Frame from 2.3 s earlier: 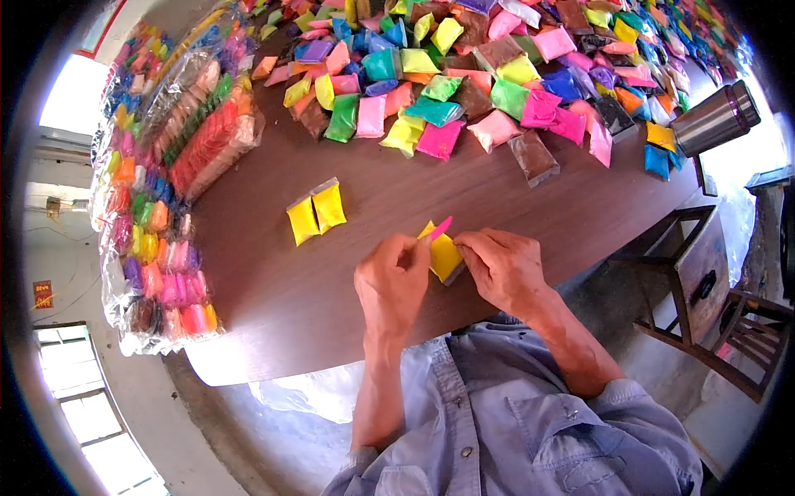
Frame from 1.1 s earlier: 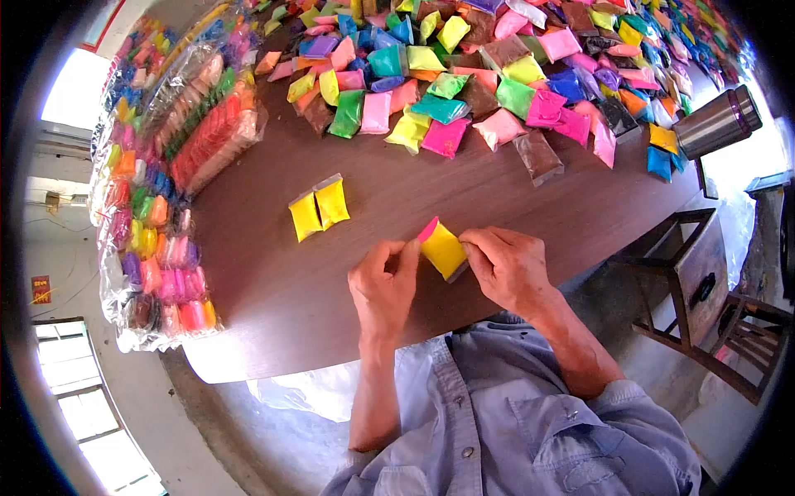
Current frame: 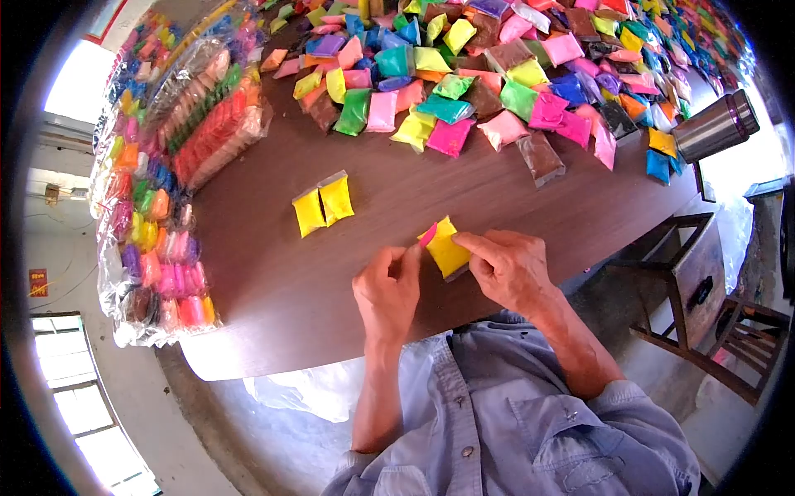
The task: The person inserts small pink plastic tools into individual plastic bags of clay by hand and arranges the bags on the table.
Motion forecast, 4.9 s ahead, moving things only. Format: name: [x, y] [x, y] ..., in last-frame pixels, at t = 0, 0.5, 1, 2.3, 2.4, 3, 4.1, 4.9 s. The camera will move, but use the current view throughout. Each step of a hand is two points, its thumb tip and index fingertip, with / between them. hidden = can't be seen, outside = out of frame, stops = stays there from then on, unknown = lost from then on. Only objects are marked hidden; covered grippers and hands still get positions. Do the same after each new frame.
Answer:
pink plastic clay tool: [424, 239] [414, 235] [417, 237] [419, 244] [416, 243] [435, 251] [439, 237] [433, 254]
yellow clay bag: [447, 248] [445, 248] [442, 249] [439, 249] [439, 249] [437, 247] [434, 247] [430, 246]
left hand: [413, 249]/[407, 257] [405, 246]/[400, 256] [411, 253]/[403, 259] [406, 256]/[402, 261] [406, 255]/[400, 261] [425, 264]/[420, 269] [427, 247]/[420, 256] [424, 270]/[417, 274]
right hand: [480, 251]/[461, 239] [479, 251]/[463, 240] [470, 254]/[467, 246] [451, 253]/[452, 226] [449, 253]/[452, 228] [458, 249]/[459, 229] [460, 249]/[458, 234] [457, 251]/[451, 229]

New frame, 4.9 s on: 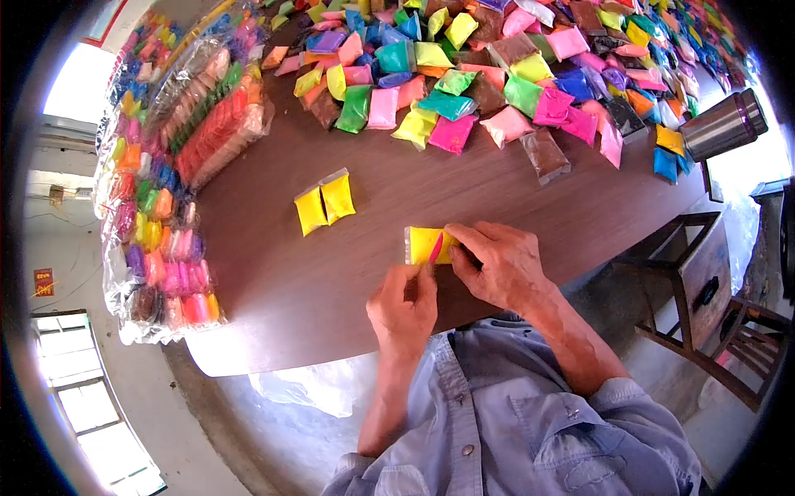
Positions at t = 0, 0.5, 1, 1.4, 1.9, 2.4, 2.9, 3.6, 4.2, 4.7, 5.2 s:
pink plastic clay tool: [435, 253] [393, 259] [402, 261] [296, 272] stops
yellow clay bag: [431, 246] [430, 243] [429, 240] [426, 241] [419, 233] [379, 188] [372, 181] stops
left hand: [425, 269]/[418, 273] [389, 271]/[386, 280] [395, 271]/[390, 276] [294, 281]/[297, 294] [290, 280]/[292, 292] [286, 281]/[286, 291] [287, 281]/[289, 289] [291, 281]/[292, 289] [290, 281]/[292, 284] [295, 282]/[296, 291] [292, 274]/[292, 281]
right hand: [459, 250]/[453, 228] [455, 251]/[455, 233] [454, 248]/[455, 233] [459, 249]/[448, 233] [447, 252]/[431, 232] [397, 208]/[387, 186] [385, 199]/[377, 182] [399, 194]/[388, 176] [403, 192]/[397, 178] [403, 194]/[397, 181] [401, 24]/[395, 23]

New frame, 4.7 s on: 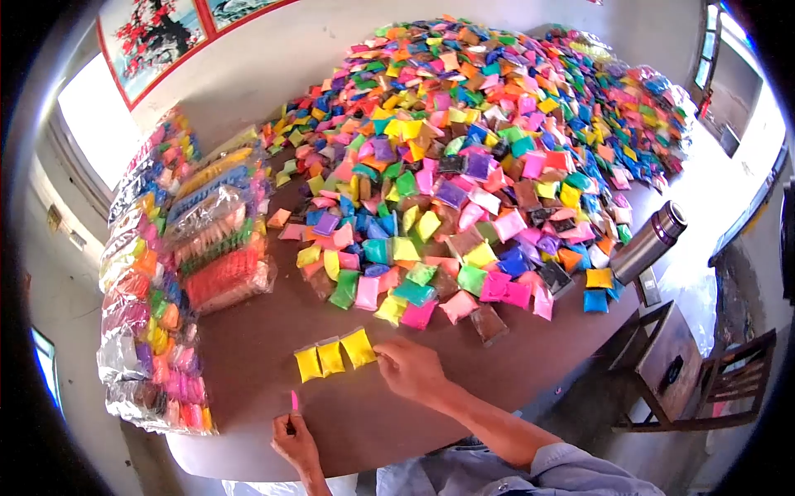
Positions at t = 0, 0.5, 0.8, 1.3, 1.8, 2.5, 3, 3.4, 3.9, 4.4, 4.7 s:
pink plastic clay tool: [294, 405] [295, 405] [295, 404] [297, 408] [296, 405] [308, 415] stops
yellow clay bag: [393, 193] [393, 193] [393, 193] [363, 173] [431, 336] [419, 393] [412, 404] [412, 400] [407, 398] [405, 386] [402, 385]
left hand: [293, 414]/[293, 421] [292, 408]/[291, 413] [291, 406]/[292, 415] [292, 412]/[292, 418] [291, 415]/[291, 421] [377, 418]/[364, 412] [406, 400]/[400, 397] [406, 395]/[400, 392] [403, 394]/[397, 403] [415, 393]/[408, 398] [409, 393]/[405, 395]
right hand: [383, 359]/[378, 350] [385, 231]/[380, 228] [357, 185]/[355, 182] [352, 172]/[356, 161] [430, 333]/[433, 324] [426, 387]/[426, 383] [419, 394]/[418, 389] [418, 390]/[419, 385] [414, 385]/[415, 382] [422, 375]/[422, 373] [419, 379]/[420, 374]

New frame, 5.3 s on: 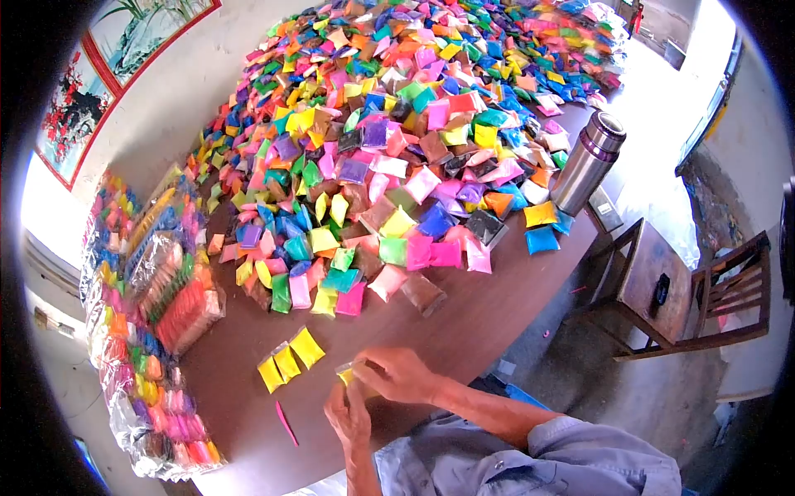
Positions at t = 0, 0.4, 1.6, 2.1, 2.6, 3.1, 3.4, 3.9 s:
yellow clay bag: [355, 379] [360, 387] [362, 369] [362, 367] [344, 362] [350, 361] [347, 375] [349, 373]
left hand: [353, 381]/[354, 392] [350, 381]/[352, 384] [368, 377]/[366, 384] [371, 376]/[363, 385] [356, 377]/[352, 377] [345, 380]/[346, 379] [337, 380]/[340, 381] [331, 373]/[337, 379]
right hand: [360, 371]/[358, 363] [361, 375]/[361, 365] [367, 356]/[368, 355] [366, 356]/[369, 352] [346, 353]/[344, 352] [361, 344]/[357, 342] [348, 360]/[353, 359] [343, 355]/[349, 356]

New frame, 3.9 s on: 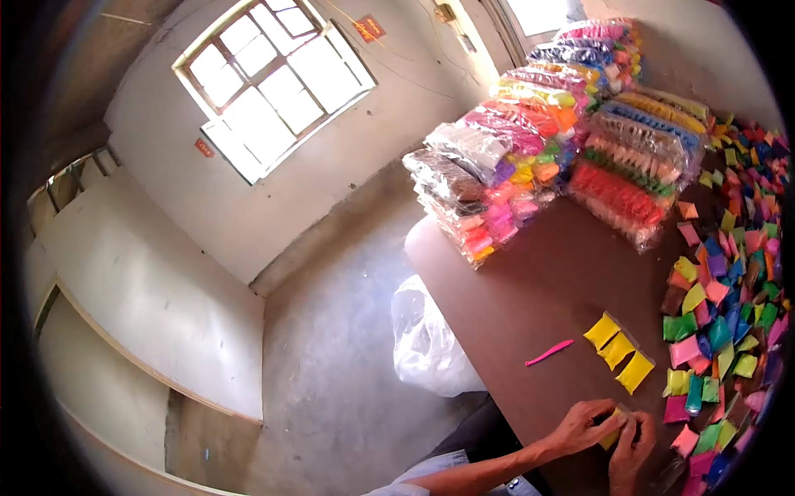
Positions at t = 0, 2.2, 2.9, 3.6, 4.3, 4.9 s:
yellow clay bag: [614, 429] hidden hidden [632, 422] [631, 425] [626, 426]
left hand: [618, 415]/[609, 416] [626, 420]/[623, 419] [628, 424]/[627, 417] [626, 434]/[621, 433] [625, 426]/[619, 429] [625, 422]/[617, 425]

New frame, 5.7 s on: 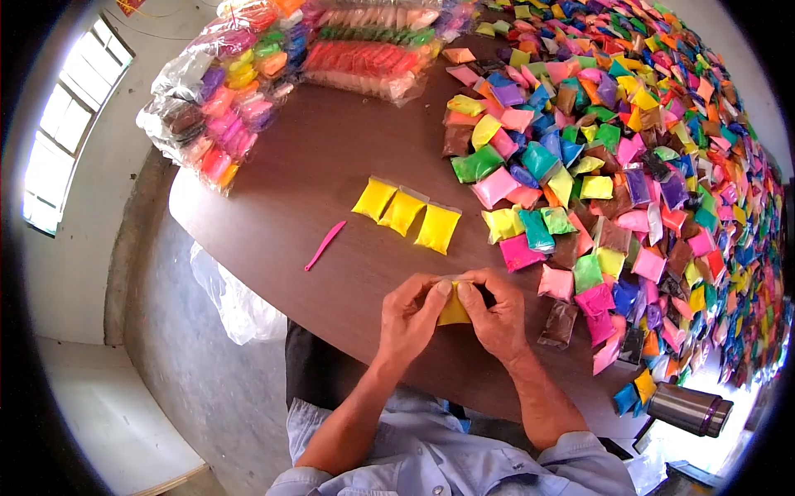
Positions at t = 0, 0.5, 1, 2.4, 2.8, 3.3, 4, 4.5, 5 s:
yellow clay bag: [453, 303] [453, 302] [450, 298] [448, 298] [446, 288] [444, 288] [445, 287] [461, 272] [420, 294]
left hand: [446, 285]/[448, 286] [452, 289]/[449, 286] [444, 286]/[446, 282] [441, 285]/[442, 278] [429, 278]/[431, 273] [434, 285]/[434, 274] [442, 291]/[442, 278] [413, 284]/[424, 282] [347, 283]/[344, 276]
right hand: [462, 287]/[461, 282] [464, 286]/[462, 281] [461, 289]/[459, 280] [457, 291]/[457, 278] [454, 296]/[454, 278] [454, 296]/[455, 280] [456, 294]/[456, 283] [471, 283]/[474, 268] [429, 325]/[435, 303]

